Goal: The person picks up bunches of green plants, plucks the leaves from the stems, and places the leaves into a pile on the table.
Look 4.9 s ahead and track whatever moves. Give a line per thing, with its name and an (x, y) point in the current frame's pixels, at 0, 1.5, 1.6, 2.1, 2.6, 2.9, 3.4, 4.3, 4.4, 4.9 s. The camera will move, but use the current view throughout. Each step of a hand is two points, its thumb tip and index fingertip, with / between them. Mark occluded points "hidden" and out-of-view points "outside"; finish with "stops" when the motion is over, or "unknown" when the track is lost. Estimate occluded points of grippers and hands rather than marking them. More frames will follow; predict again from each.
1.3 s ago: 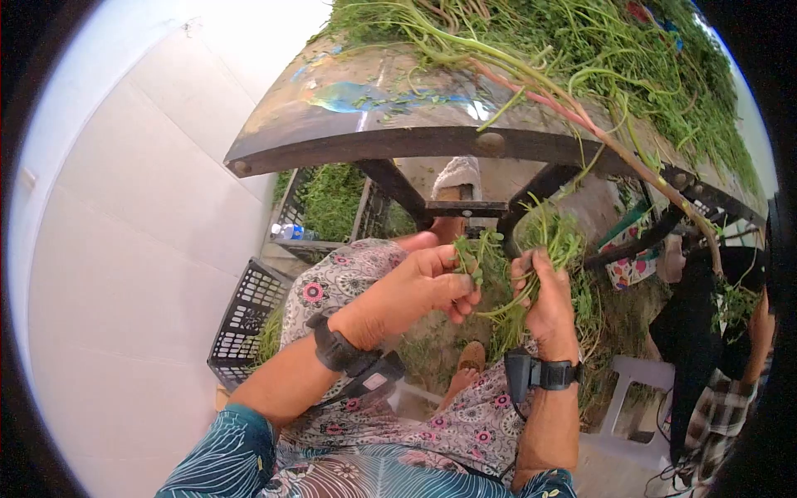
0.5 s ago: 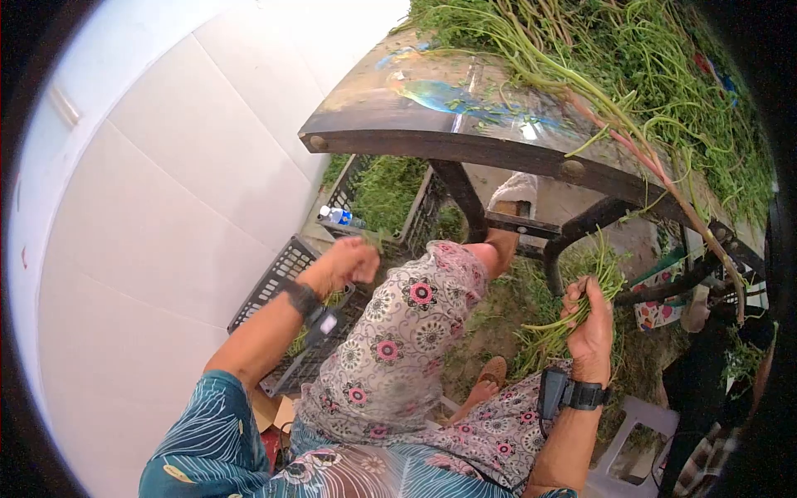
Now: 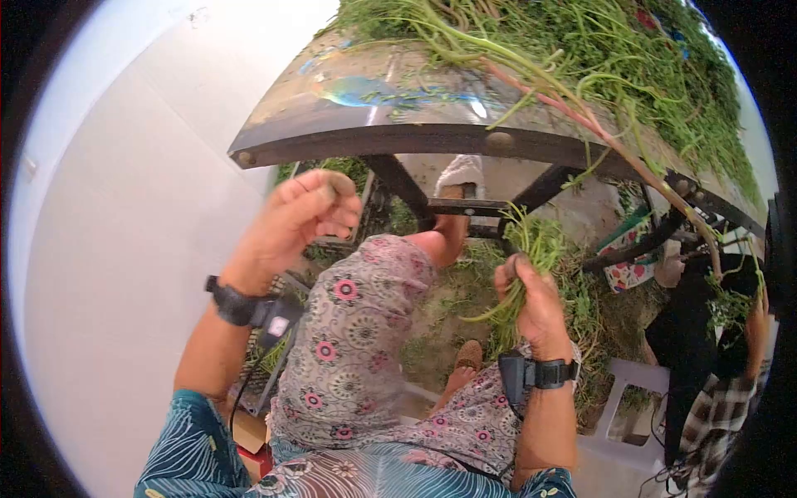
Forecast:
bunch of leafy green stems: (526, 268) (513, 251) (511, 249) (492, 237) (480, 214) (477, 213) (488, 229) (480, 223) (489, 226) (492, 251)
left hand: (330, 188)/(351, 189) (486, 268)/(489, 245) (500, 290)/(499, 272) (494, 269)/(507, 260) (492, 241)/(491, 265) (483, 246)/(472, 273) (488, 268)/(484, 277) (485, 266)/(491, 261) (489, 269)/(495, 265) (491, 300)/(478, 300)
right hand: (523, 255)/(513, 265) (486, 262)/(473, 287) (480, 270)/(472, 287) (464, 300)/(456, 298) (456, 300)/(450, 298) (537, 261)/(531, 252) (526, 263)/(534, 247) (498, 279)/(497, 273) (516, 269)/(515, 265) (505, 274)/(503, 250)

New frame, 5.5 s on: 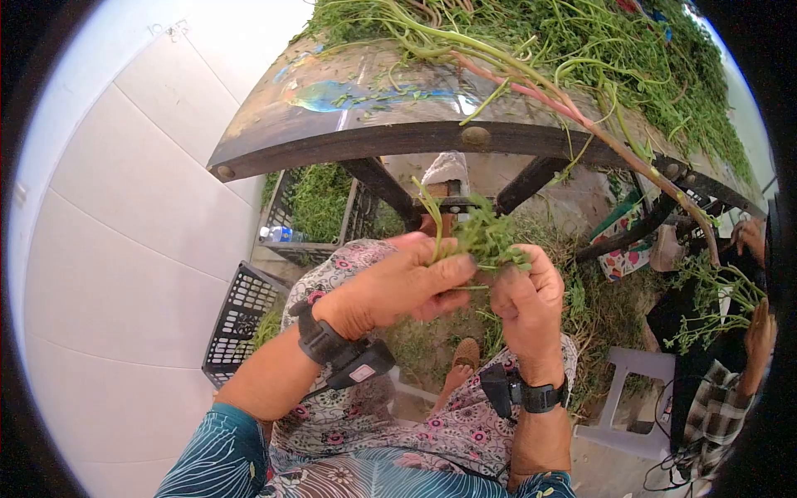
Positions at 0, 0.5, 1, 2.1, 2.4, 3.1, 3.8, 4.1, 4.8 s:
bunch of leafy green stems: (476, 237) (476, 233) (462, 214) (451, 217) (471, 233) (469, 251) (465, 229) stops
handful of green leaves: (518, 259) (518, 260) (469, 278) (525, 257) (532, 262) (531, 262) (529, 263) (547, 252) (543, 273)
left hand: (478, 264)/(477, 274) (464, 272)/(474, 278) (458, 254)/(469, 257) (462, 258)/(475, 257) (468, 275)/(487, 254) (469, 304)/(465, 310) (465, 265)/(469, 269) (468, 269)/(470, 273) (469, 268)/(471, 276)
right hand: (508, 262)/(502, 255) (505, 266)/(501, 255) (473, 274)/(480, 266) (516, 262)/(511, 249) (532, 264)/(526, 249) (478, 273)/(485, 251) (512, 260)/(508, 255) (536, 252)/(531, 245) (549, 255)/(550, 239)

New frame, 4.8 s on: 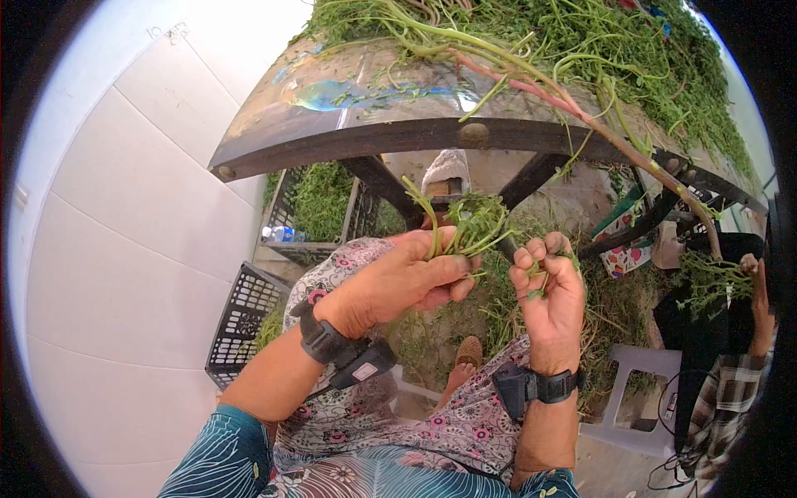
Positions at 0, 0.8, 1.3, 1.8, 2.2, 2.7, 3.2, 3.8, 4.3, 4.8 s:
handful of green leaves: (543, 269) (535, 266) (540, 266) (538, 260) (532, 264) (556, 272) (504, 280) (570, 279) (518, 284) (517, 286)
left hand: (469, 263)/(471, 272) (474, 276)/(481, 273) (472, 277)/(483, 268) (471, 272)/(479, 269) (467, 269)/(461, 282) (467, 266)/(475, 262) (465, 275)/(459, 285) (467, 267)/(457, 287) (463, 252)/(468, 254) (460, 252)/(467, 246)
right hand: (549, 250)/(550, 235) (511, 251)/(503, 241) (513, 251)/(503, 245) (514, 244)/(510, 242) (507, 250)/(502, 240) (569, 236)/(565, 237) (489, 270)/(490, 254) (581, 247)/(565, 240) (490, 268)/(489, 256) (484, 271)/(487, 249)

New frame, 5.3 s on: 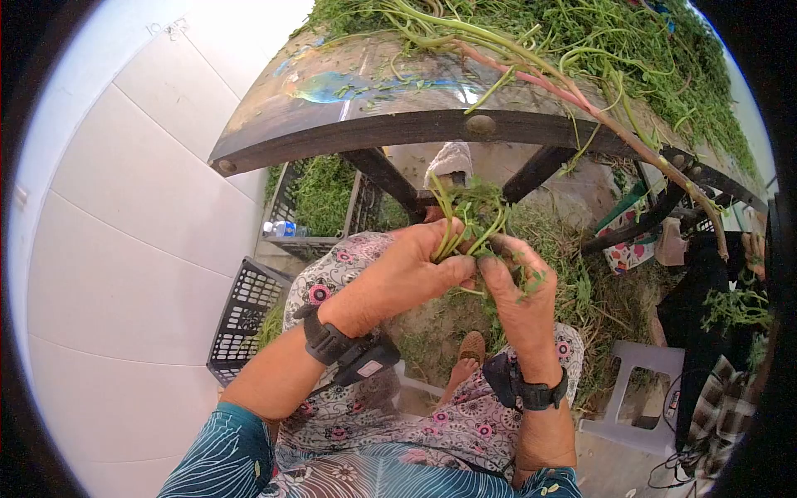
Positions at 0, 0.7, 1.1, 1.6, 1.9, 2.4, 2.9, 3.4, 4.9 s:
bunch of leafy green stems: (468, 229) (471, 232) (478, 236) (472, 224) (475, 225) (484, 230) (482, 230) (487, 233) (475, 243)
handful of green leaves: (528, 281) (531, 282) (524, 296) (556, 288) (536, 283) (539, 285) (539, 285) (540, 291) (554, 258)
left hand: (475, 267)/(483, 256) (476, 275)/(479, 266) (480, 276)/(486, 270) (474, 255)/(478, 249) (476, 269)/(481, 258) (475, 280)/(486, 270) (473, 279)/(483, 272) (483, 284)/(488, 278) (478, 262)/(479, 264)
right hand: (486, 263)/(490, 242) (487, 265)/(486, 260) (495, 268)/(488, 267) (557, 255)/(549, 238) (515, 254)/(501, 248) (522, 249)/(512, 255) (519, 248)/(505, 235) (524, 244)/(509, 240) (534, 247)/(536, 237)

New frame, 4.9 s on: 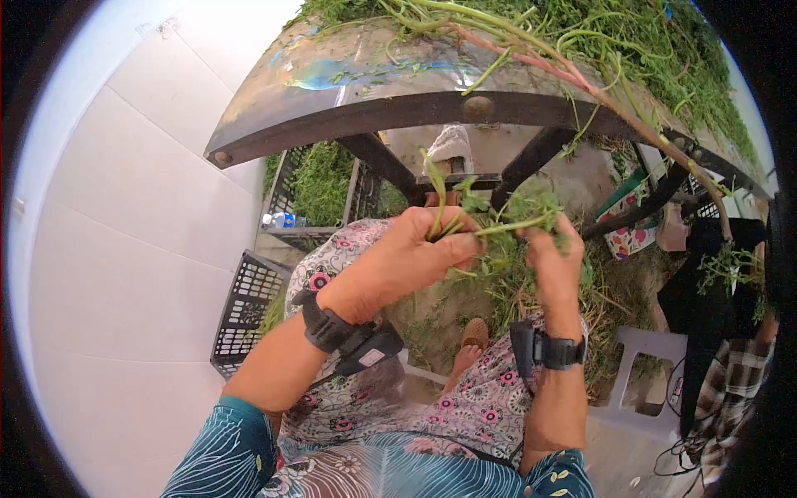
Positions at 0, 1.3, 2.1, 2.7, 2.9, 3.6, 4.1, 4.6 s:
bunch of leafy green stems: (476, 225) (465, 206) (452, 199) (465, 205) (457, 210) (444, 190) (462, 212) (461, 211)
handful of green leaves: (557, 240) (541, 252) (556, 256) (534, 261) (515, 268) (556, 262) (534, 259) (521, 266)
left hand: (479, 244)/(481, 247) (480, 227)/(477, 227) (466, 212)/(465, 211) (472, 219)/(472, 221) (473, 227)/(470, 220) (441, 190)/(452, 197) (461, 219)/(469, 221) (469, 222)/(475, 220)
right hand: (535, 229)/(538, 219) (502, 243)/(497, 230) (561, 219)/(556, 211) (499, 245)/(503, 222) (495, 255)/(493, 236) (551, 237)/(542, 229) (499, 245)/(499, 224) (495, 250)/(490, 235)

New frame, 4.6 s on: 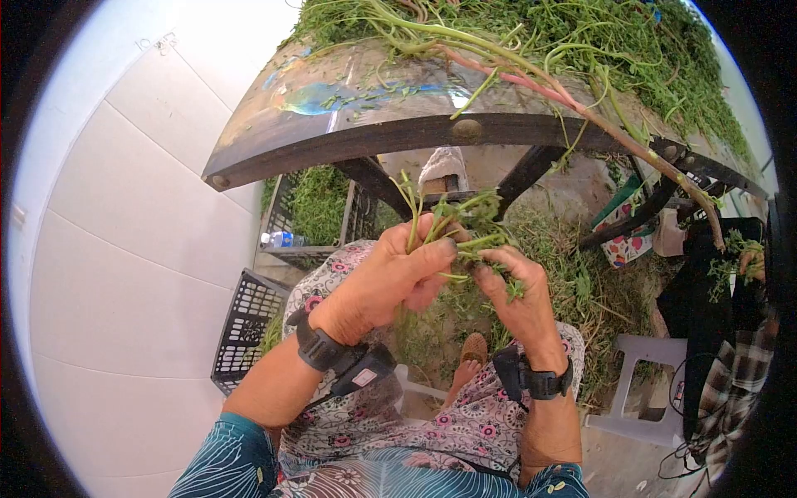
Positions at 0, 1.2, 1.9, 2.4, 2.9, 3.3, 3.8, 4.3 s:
bunch of leafy green stems: (451, 234) hidden (466, 250) (450, 239) (464, 257) (462, 259) (475, 270) (476, 272)
handful of green leaves: (512, 285) (552, 264) (563, 261) (577, 277) (541, 280) (526, 285) (566, 287) (535, 284)
right hand: (486, 270)/(481, 256) (521, 248)/(515, 247) (544, 241)/(540, 230) (591, 236)/(580, 233) (521, 262)/(518, 245) (513, 272)/(508, 252) (558, 251)/(555, 240) (513, 267)/(515, 249)

